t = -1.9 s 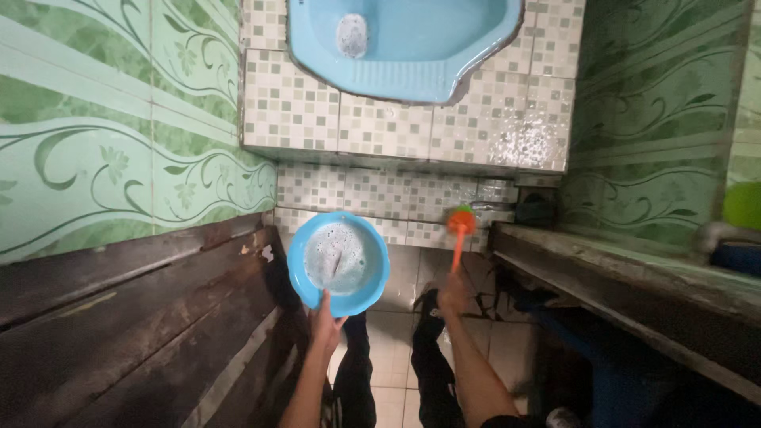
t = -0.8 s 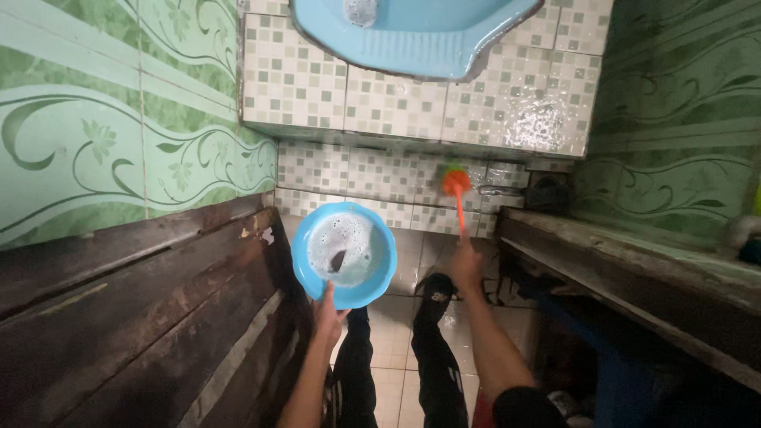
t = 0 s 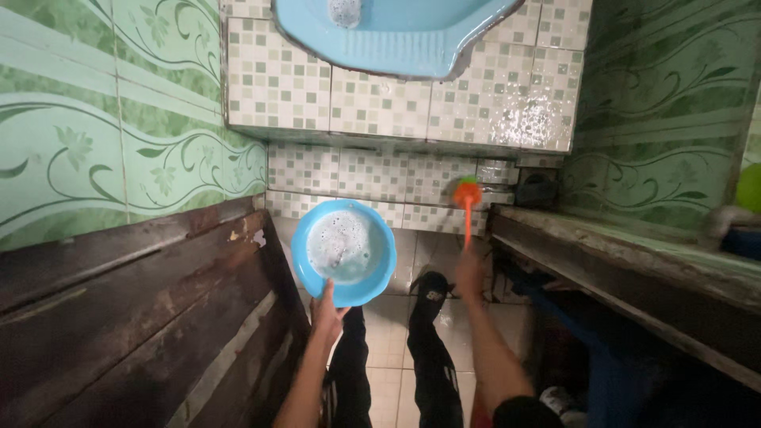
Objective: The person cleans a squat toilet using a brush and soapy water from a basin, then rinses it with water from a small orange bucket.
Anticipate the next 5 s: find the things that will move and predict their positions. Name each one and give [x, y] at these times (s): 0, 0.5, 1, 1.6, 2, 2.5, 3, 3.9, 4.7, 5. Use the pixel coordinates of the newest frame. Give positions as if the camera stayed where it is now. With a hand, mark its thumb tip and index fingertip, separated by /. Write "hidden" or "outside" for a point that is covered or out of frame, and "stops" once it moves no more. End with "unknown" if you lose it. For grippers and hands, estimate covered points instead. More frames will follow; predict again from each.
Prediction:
blue plastic basin: [344, 253] [332, 253] [327, 259] [319, 265] [331, 266] [335, 281] [332, 283] [347, 287] [394, 251] [427, 253]
orange and green toilet brush: [468, 213] [358, 198] [432, 193] [376, 182] [432, 190] [319, 166] [287, 180] [432, 207] [428, 286] [480, 276]
left hand: [328, 283]/[330, 282] [317, 281]/[322, 280] [312, 287]/[317, 286] [307, 295]/[310, 294] [317, 295]/[322, 294] [320, 311]/[327, 304] [317, 313]/[318, 309] [328, 314]/[331, 311] [375, 293]/[373, 291] [410, 292]/[404, 285]
right hand: [463, 249]/[465, 237] [374, 244]/[373, 226] [421, 226]/[430, 212] [392, 224]/[391, 206] [424, 231]/[433, 209] [347, 199]/[341, 183] [329, 198]/[316, 185] [451, 239]/[449, 222] [501, 356]/[490, 325] [548, 353]/[538, 320]

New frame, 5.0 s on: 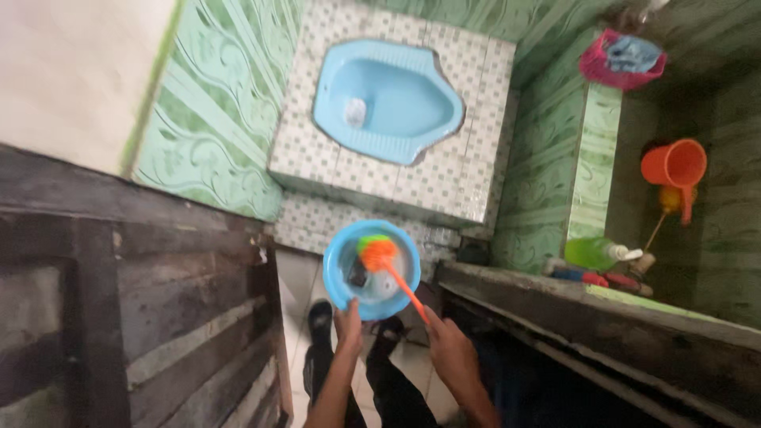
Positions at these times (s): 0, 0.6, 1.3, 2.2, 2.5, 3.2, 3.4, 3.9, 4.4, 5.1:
blue plastic basin: [371, 269] [326, 207] [351, 164] [354, 191] [347, 189] [356, 188] [357, 187] [361, 185] [348, 187] [305, 193]
orange and green toilet brush: [394, 273] [352, 220] [438, 165] [452, 152] [456, 142] [468, 131] [465, 130] [442, 51] [454, 89] [292, 49]
left hand: [353, 294]/[351, 291] [311, 228]/[310, 226] [338, 185]/[337, 186] [337, 208]/[333, 209] [332, 207]/[330, 208] [340, 207]/[338, 208] [340, 207]/[339, 209] [344, 199]/[347, 207] [331, 206]/[331, 208] [288, 215]/[291, 220]
right hand: [427, 328]/[426, 308] [372, 271]/[375, 253] [431, 218]/[439, 206] [448, 196]/[454, 180] [447, 185]/[452, 175] [456, 174]/[465, 162] [460, 171]/[466, 161] [450, 78]/[449, 67] [443, 126]/[452, 112] [318, 82]/[312, 67]

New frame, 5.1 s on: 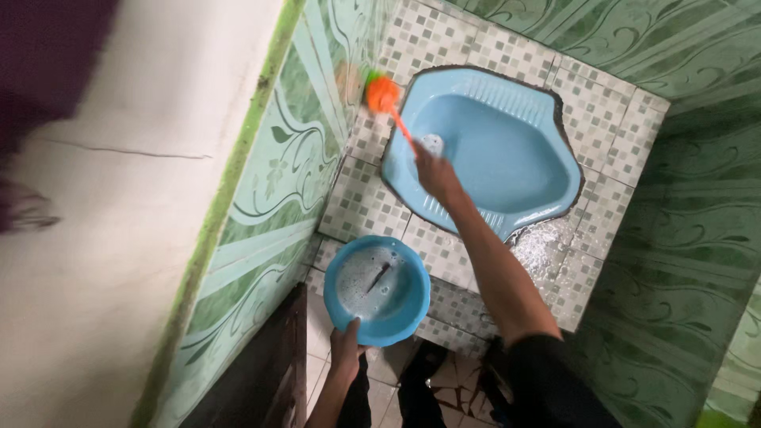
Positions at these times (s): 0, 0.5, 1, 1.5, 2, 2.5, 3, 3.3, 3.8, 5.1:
blue plastic basin: [377, 290] [376, 297] [379, 299] [381, 299] [393, 295] [412, 269] [422, 259] [414, 261] [411, 259] [424, 199]
orange and green toilet brush: [396, 117] [379, 188] [458, 210] [438, 176] [484, 199] [557, 218] [483, 215] [560, 216] [492, 212] [493, 200]
left hand: [356, 321]/[355, 318] [352, 327]/[355, 324] [354, 331]/[355, 326] [356, 329]/[359, 327] [369, 319]/[370, 317] [391, 295]/[387, 291] [401, 284]/[394, 280] [394, 288]/[388, 283] [392, 283]/[385, 279] [405, 224]/[401, 223]
right hand: [419, 163]/[416, 144] [434, 213]/[417, 196] [483, 255]/[481, 237] [454, 206]/[450, 196] [503, 225]/[504, 229] [574, 262]/[571, 240] [502, 245]/[500, 233] [568, 265]/[567, 241] [500, 251]/[501, 232] [504, 242]/[509, 219]

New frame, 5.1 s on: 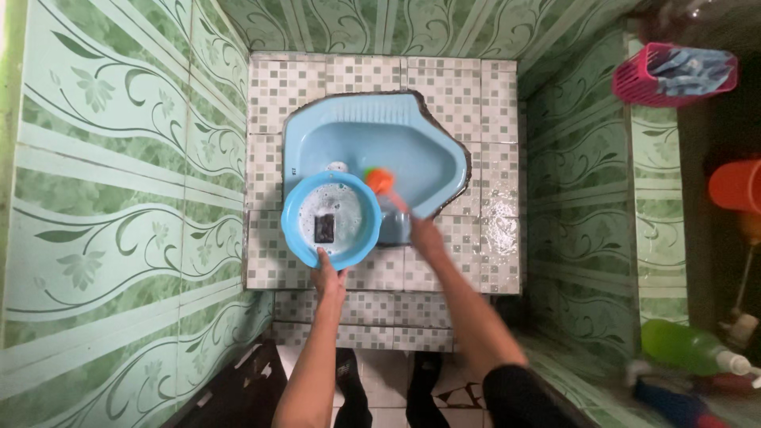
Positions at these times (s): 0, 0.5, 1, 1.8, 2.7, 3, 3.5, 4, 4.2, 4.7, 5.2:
blue plastic basin: [331, 220] [313, 235] [324, 237] [337, 241] [304, 276] [321, 276] [379, 257] [430, 273] [433, 280] [429, 293] [451, 259]
orange and green toilet brush: [391, 195] [368, 163] [417, 194] [411, 167] [344, 207] [409, 218] [434, 265] [425, 296] [423, 303] [417, 316] [442, 284]
left hand: [320, 249]/[322, 250] [300, 262]/[302, 264] [310, 266]/[313, 266] [321, 270]/[326, 271] [287, 307]/[292, 305] [307, 308]/[311, 306] [366, 288]/[370, 288] [416, 301]/[418, 303] [420, 310]/[424, 313] [417, 325]/[423, 330] [443, 295]/[441, 290]
right hand: [417, 228]/[413, 206] [390, 187]/[386, 176] [429, 232]/[430, 221] [412, 203]/[414, 196] [363, 228]/[361, 219] [430, 258]/[429, 245] [464, 345]/[464, 319] [452, 367]/[454, 337] [470, 356]/[476, 331] [450, 331]/[441, 332] [469, 301]/[460, 297]

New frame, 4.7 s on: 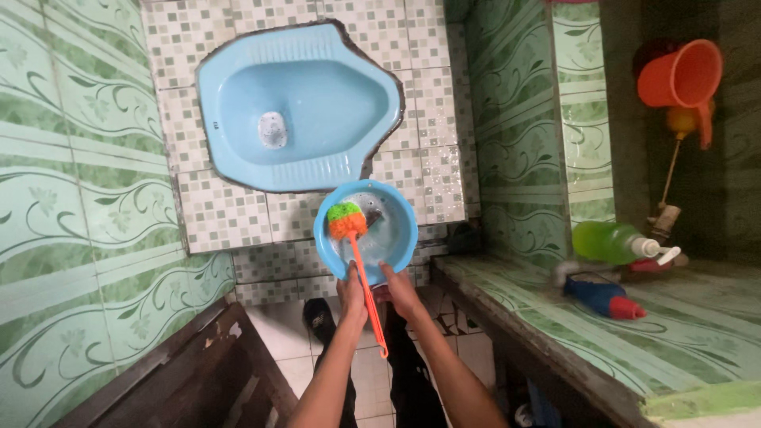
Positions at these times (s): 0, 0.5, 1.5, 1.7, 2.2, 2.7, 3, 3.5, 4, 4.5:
blue plastic basin: [365, 232] [382, 194] [572, 56] [570, 55] [581, 48] [600, 37] [574, 66] stops
orange and green toilet brush: [357, 256] [371, 220] [540, 73] [545, 64] [560, 57] [574, 48] [553, 73] stops
left hand: [351, 263]/[359, 266] [363, 228]/[366, 225] [520, 91]/[510, 84] [536, 104]/[534, 94] [539, 103]/[523, 85] [537, 100]/[515, 81] [522, 126]/[508, 95] [406, 254]/[403, 229] [542, 178]/[541, 153] [660, 117]/[658, 89]
right hand: [382, 263]/[377, 266] [400, 233]/[393, 230] [552, 89]/[542, 86] [547, 89]/[539, 86] [557, 82]/[546, 78] [575, 77]/[556, 78] [552, 139]/[553, 139] [445, 249]/[444, 234] [619, 144]/[612, 134] [701, 77]/[723, 75]

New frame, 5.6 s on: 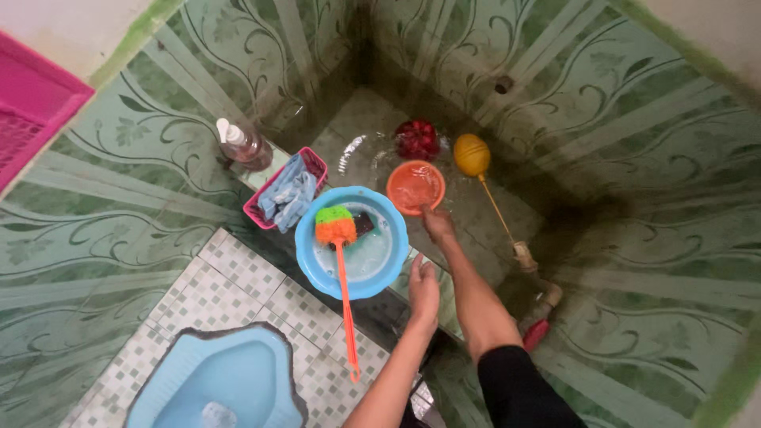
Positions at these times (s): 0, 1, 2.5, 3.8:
small orange bucket with handle: [416, 188] [297, 340] [129, 386] [118, 359]
left hand: [430, 265]/[423, 253] [282, 344]/[289, 329] outside outside
right hand: [423, 201]/[428, 218] [313, 364]/[322, 387] [134, 408]/[138, 412] [153, 398]/[147, 389]

